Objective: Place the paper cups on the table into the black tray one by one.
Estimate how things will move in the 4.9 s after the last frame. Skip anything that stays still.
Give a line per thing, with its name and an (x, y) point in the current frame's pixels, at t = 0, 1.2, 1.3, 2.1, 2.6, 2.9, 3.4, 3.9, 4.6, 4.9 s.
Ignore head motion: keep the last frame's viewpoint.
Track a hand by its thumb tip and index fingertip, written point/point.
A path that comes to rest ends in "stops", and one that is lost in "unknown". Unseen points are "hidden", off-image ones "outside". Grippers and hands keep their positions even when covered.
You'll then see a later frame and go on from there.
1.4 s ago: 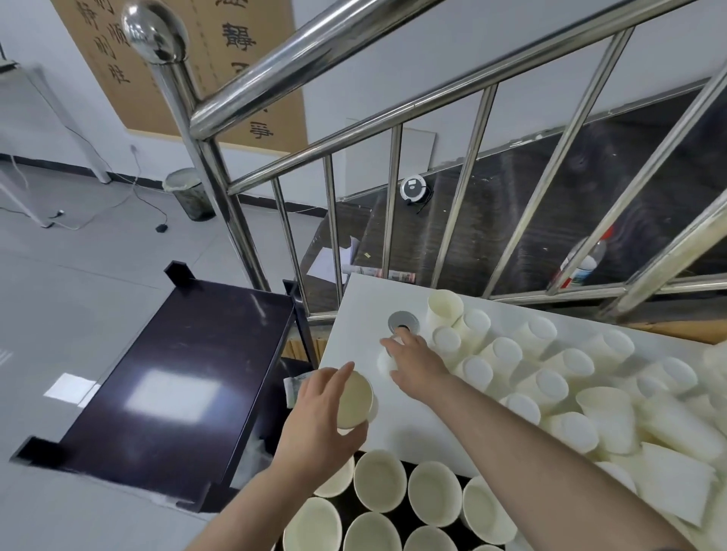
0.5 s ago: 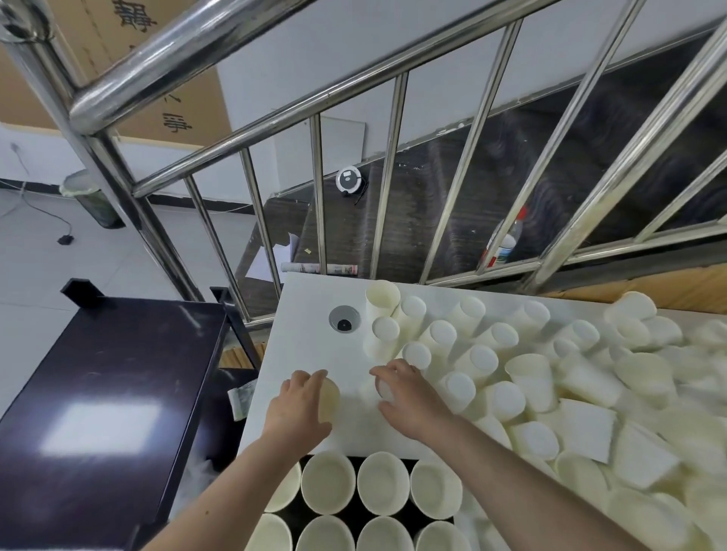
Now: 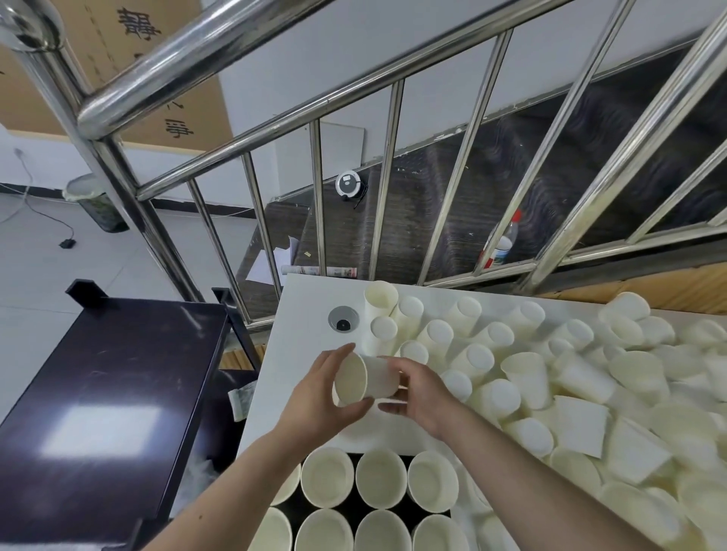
white paper cup: hidden (326, 397) (328, 395) (359, 484) (277, 501) (275, 480) (279, 474) (279, 473) (272, 475) (272, 475)
white paper cup: (366, 378) (382, 397) (384, 395) (430, 462) (365, 479) (335, 466) (323, 472) (323, 474) (318, 471) (316, 470)
left hand: (374, 398)/(353, 340) (335, 408)/(328, 362) (336, 406)/(329, 358) (376, 509)/(365, 433) (295, 522)/(274, 446) (288, 497)/(274, 429) (292, 491)/(286, 429) (288, 489)/(285, 434) (394, 489)/(392, 438) (456, 506)/(447, 456)
right hand: (386, 361)/(373, 362) (369, 412)/(373, 367) (376, 410)/(375, 366) (426, 497)/(417, 426) (351, 528)/(349, 447) (320, 505)/(323, 434) (306, 505)/(312, 431) (314, 494)/(319, 441) (444, 474)/(447, 426) (503, 470)/(506, 429)

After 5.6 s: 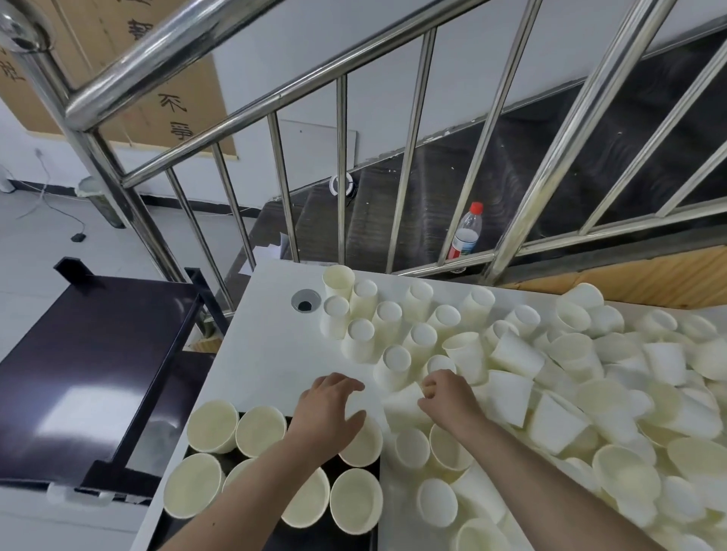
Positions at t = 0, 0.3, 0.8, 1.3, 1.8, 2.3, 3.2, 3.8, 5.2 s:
white paper cup: (408, 406) (396, 383) (370, 385) (336, 378) (339, 377) (340, 378) (341, 379) (321, 382) (322, 429)
white paper cup: (393, 367) (393, 367) (393, 367) (390, 366) (394, 365) (374, 365) (386, 382) (387, 380) (356, 437)
left hand: (364, 405)/(363, 377) (376, 403)/(372, 357) (373, 402)/(370, 347) (340, 391)/(332, 347) (361, 385)/(345, 336) (377, 382)/(365, 329) (343, 385)/(342, 346) (328, 396)/(323, 343) (322, 444)/(326, 400)
right hand: (427, 405)/(432, 401) (407, 392)/(397, 395) (394, 393)/(376, 387) (399, 375)/(386, 344) (385, 364)/(385, 344) (390, 340)/(393, 343) (377, 384)/(386, 346) (390, 395)/(373, 351) (354, 457)/(355, 425)

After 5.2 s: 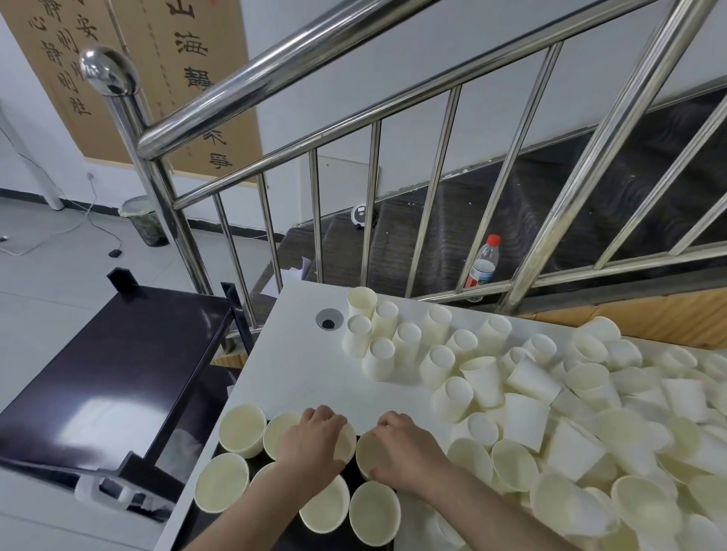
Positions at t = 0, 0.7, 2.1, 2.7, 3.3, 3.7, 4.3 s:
white paper cup: (379, 357) (377, 357) (329, 371) (328, 380) hidden hidden (327, 373)
white paper cup: (357, 335) (357, 335) (357, 335) (355, 349) (351, 340) (358, 359) (373, 369)
left hand: (344, 453)/(348, 411) (354, 378)/(351, 347) (331, 375)/(335, 337) (325, 382)/(336, 344) (354, 348)/(334, 314) (361, 371)/(355, 333) (331, 378)/(331, 344)
right hand: (373, 468)/(374, 438) (379, 367)/(379, 336) (362, 341)/(366, 321) (358, 344)/(351, 331) (364, 326)/(355, 329) (367, 349)/(358, 341) (362, 368)/(377, 341)

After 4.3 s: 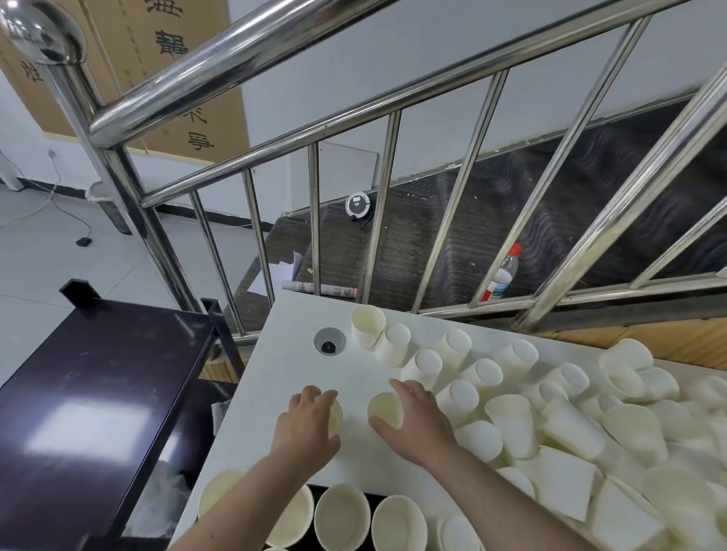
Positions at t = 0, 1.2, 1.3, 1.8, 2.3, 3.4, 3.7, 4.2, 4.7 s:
white paper cup: (331, 417) (233, 484) (237, 486) (241, 493) (219, 492) stops
white paper cup: (385, 412) (280, 511) (276, 515) (279, 513) (291, 515) stops
white paper cup: (421, 369) (421, 369) (421, 369) (421, 369) (421, 369) (410, 383) (380, 387) (350, 397) (343, 408)
left hand: (337, 429)/(336, 383) (250, 508)/(234, 440) (251, 515)/(239, 443) (238, 517)/(237, 451) (280, 462)/(276, 419) (366, 415)/(364, 388) (377, 412)/(352, 360) (353, 409)/(353, 356) (342, 421)/(348, 368)
right hand: (374, 415)/(389, 376) (272, 541)/(260, 463) (271, 539)/(262, 462) (283, 534)/(284, 478) (307, 479)/(310, 431) (415, 382)/(415, 364) (393, 369)/(398, 360) (399, 367)/(408, 352) (392, 360)/(396, 345)

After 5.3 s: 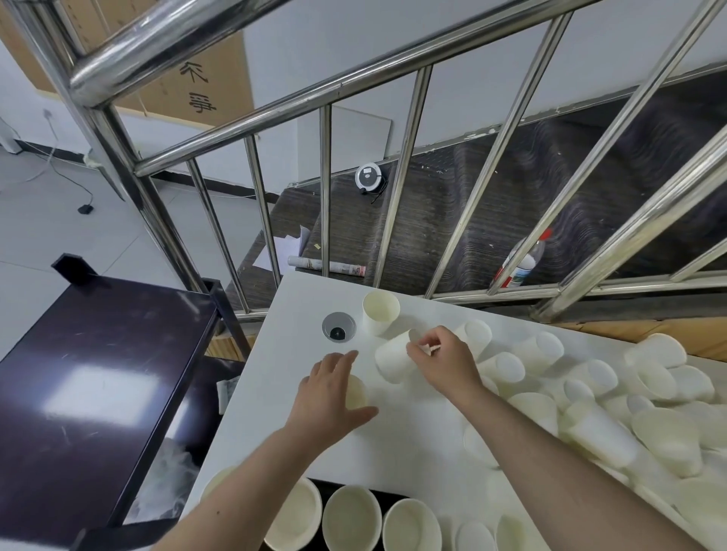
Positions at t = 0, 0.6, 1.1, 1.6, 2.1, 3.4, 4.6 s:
white paper cup: (353, 395) hidden hidden (355, 398) (356, 417) (360, 503) (348, 510)
white paper cup: (400, 356) (397, 372) (405, 385) (415, 396) (423, 411) (404, 521) (409, 529)
left hand: (378, 403)/(356, 343) (405, 398)/(390, 335) (405, 406)/(395, 345) (357, 413)/(361, 365) (371, 438)/(366, 373) outside/(369, 480) (386, 405)/(379, 365)
right hand: (410, 345)/(421, 346) (422, 354)/(418, 360) (424, 383)/(412, 363) (424, 386)/(433, 369) (417, 437)/(412, 380) outside/(409, 491) (427, 427)/(433, 409)

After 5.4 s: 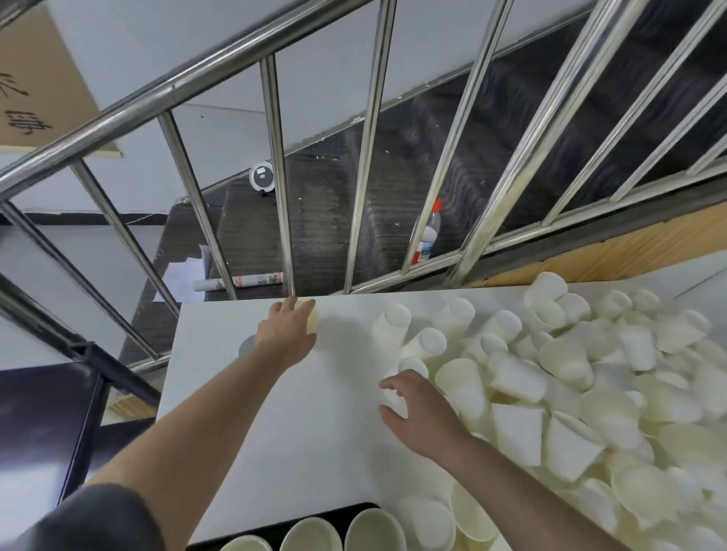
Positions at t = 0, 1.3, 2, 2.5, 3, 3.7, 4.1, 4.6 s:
white paper cup: (306, 320) hidden hidden (322, 419) (303, 430) outside outside outside
white paper cup: (403, 382) (377, 377) (374, 397) (366, 405) (368, 408) outside outside outside
left hand: (314, 330)/(311, 295) (375, 408)/(346, 345) (370, 425)/(359, 366) (326, 435)/(325, 383) (312, 445)/(302, 385) outside outside outside/(173, 544)
right hand: (378, 400)/(378, 377) (399, 365)/(388, 360) (396, 396)/(381, 384) (373, 409)/(369, 370) (366, 438)/(354, 383) outside outside outside/(216, 542)

